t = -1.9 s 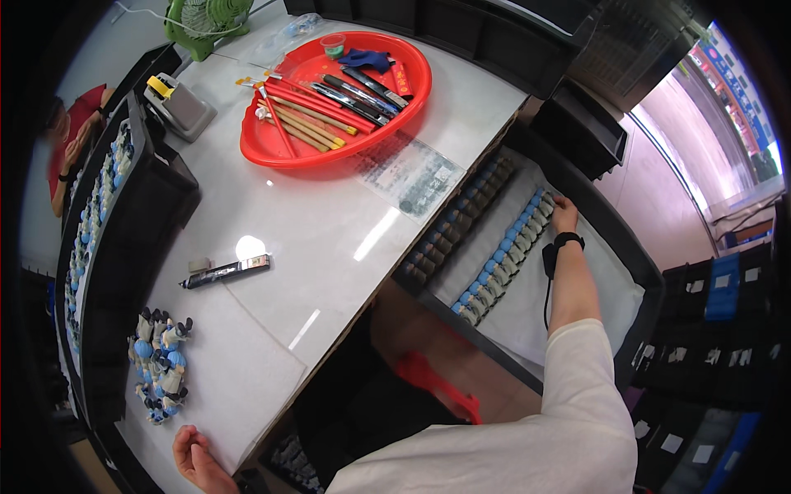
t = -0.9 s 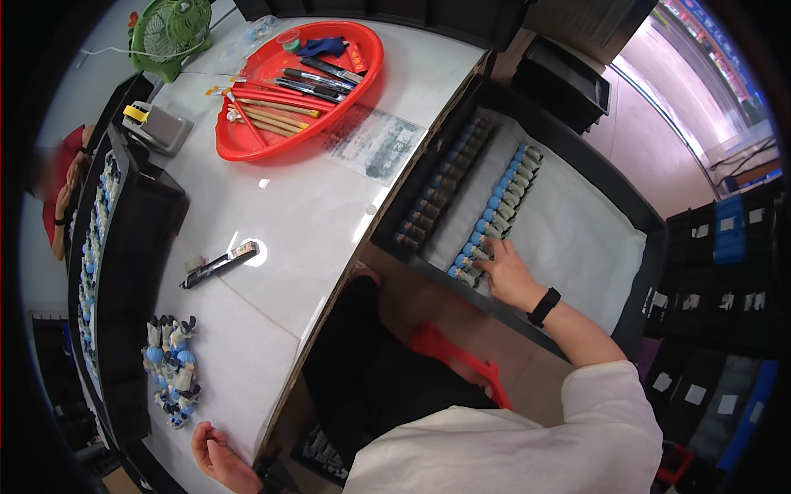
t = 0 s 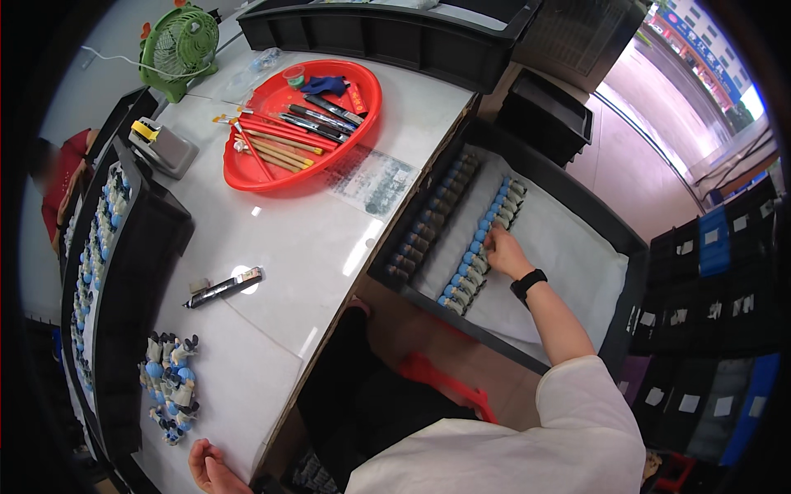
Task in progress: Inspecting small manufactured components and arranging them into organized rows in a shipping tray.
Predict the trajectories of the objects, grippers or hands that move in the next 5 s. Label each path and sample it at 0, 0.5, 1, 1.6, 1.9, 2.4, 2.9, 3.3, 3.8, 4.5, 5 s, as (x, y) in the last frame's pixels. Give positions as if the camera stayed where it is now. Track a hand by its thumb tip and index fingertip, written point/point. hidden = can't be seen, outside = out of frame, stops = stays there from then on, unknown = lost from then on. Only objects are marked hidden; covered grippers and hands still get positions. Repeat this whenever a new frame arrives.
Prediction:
blue-haired figurine in grey coat: (513, 185) (513, 185) (513, 185) (512, 183) (514, 184) (517, 178) (288, 401) (225, 415) stops
left hand: (205, 458)/(200, 444) (206, 458)/(200, 444) (208, 458)/(203, 443) (208, 459)/(203, 446) (209, 460)/(202, 447) (221, 463)/(207, 453) (287, 405)/(284, 393) (219, 418)/(217, 409) stops
right hand: (493, 251)/(489, 243) (500, 226)/(498, 223) (504, 210)/(505, 206) (516, 191)/(515, 186) (526, 189)/(522, 181) (524, 190)/(530, 184) (398, 307)/(391, 295) (515, 201)/(518, 195) (521, 189)/(524, 183) (516, 199)/(517, 192) (510, 213)/(511, 207)

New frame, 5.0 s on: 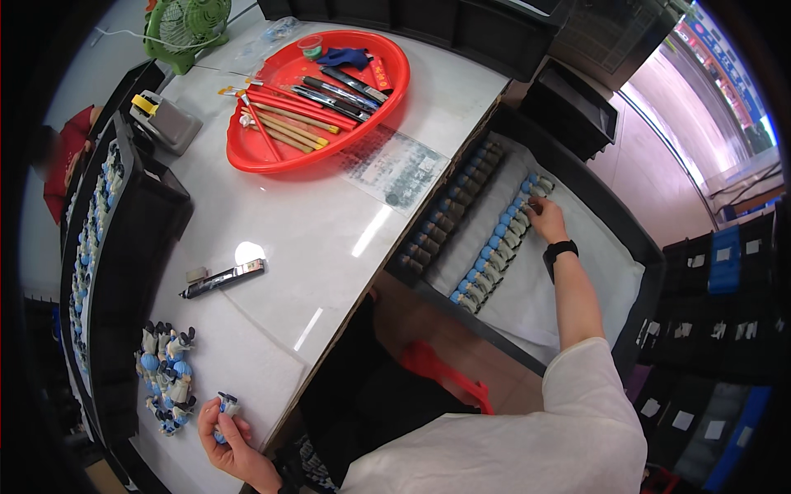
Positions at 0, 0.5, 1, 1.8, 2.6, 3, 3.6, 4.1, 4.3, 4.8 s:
right hand: (531, 208)/(533, 201) (530, 212)/(530, 206) (529, 214)/(530, 208) (522, 227)/(521, 219) (504, 267)/(495, 259) (495, 303)/(480, 294) (500, 284)/(488, 275) (507, 246)/(506, 239) (513, 237)/(511, 233) (522, 207)/(522, 203)

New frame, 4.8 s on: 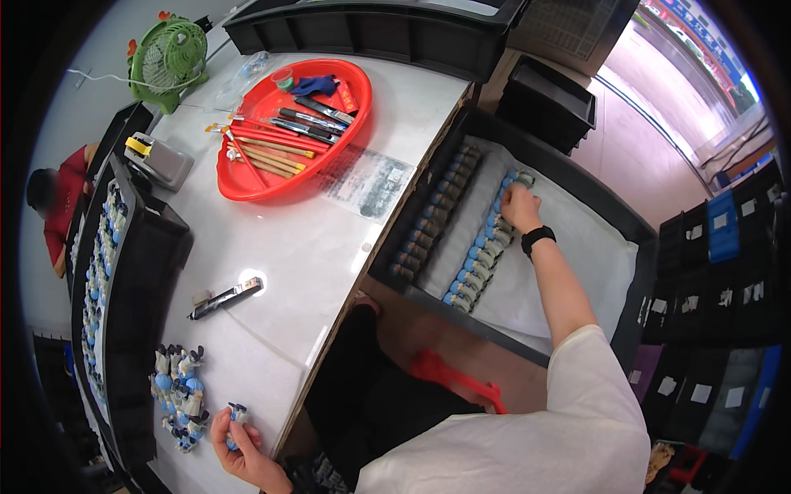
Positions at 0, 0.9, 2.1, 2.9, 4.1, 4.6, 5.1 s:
blue-haired figurine in grey coat: (236, 420) (385, 420) hidden (370, 330) (538, 189) (547, 192) (547, 192)
white foam liner sheet: (571, 253) (554, 264) (468, 217) (449, 222) (461, 215) stops
left hand: (231, 424)/(228, 415) (384, 396)/(391, 383) (420, 246)/(424, 265) (365, 306)/(366, 302) (333, 437)/(329, 424) (331, 432)/(332, 421) (297, 462)/(297, 450)
right hand: (505, 204)/(504, 200) (575, 324)/(590, 296) (516, 225)/(515, 198) (423, 183)/(421, 165) (540, 196)/(543, 186) (530, 213)/(541, 193) (288, 415)/(267, 402)

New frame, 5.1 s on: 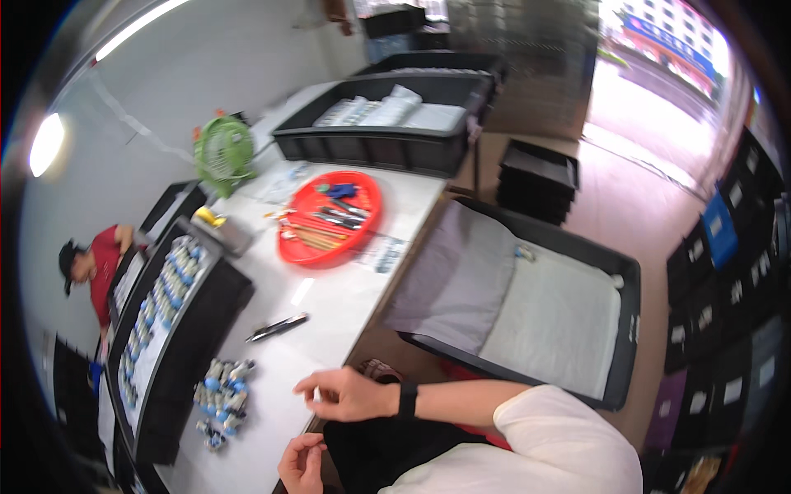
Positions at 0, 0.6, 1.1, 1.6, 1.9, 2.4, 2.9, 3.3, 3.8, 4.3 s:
blue-haired figurine in grey coat: (213, 438) (213, 438) (220, 434) (245, 449) (247, 438) (252, 439) (251, 435) (251, 439) (426, 292) (492, 357)
left hand: (315, 451)/(318, 440) (270, 481)/(267, 471) (220, 443)/(210, 434) (236, 462)/(230, 454) (231, 446)/(230, 429) (240, 447)/(235, 434) (248, 444)/(244, 430) (254, 450)/(239, 438) (244, 456)/(240, 446) (236, 455)/(234, 447)
right hand: (316, 403)/(302, 390) (262, 434)/(254, 428) (265, 431)/(259, 425) (261, 452)/(245, 435) (265, 449)/(254, 433) (265, 442)/(247, 427) (265, 450)/(240, 413) (257, 442)/(245, 425) (430, 305)/(428, 290) (498, 362)/(499, 354)

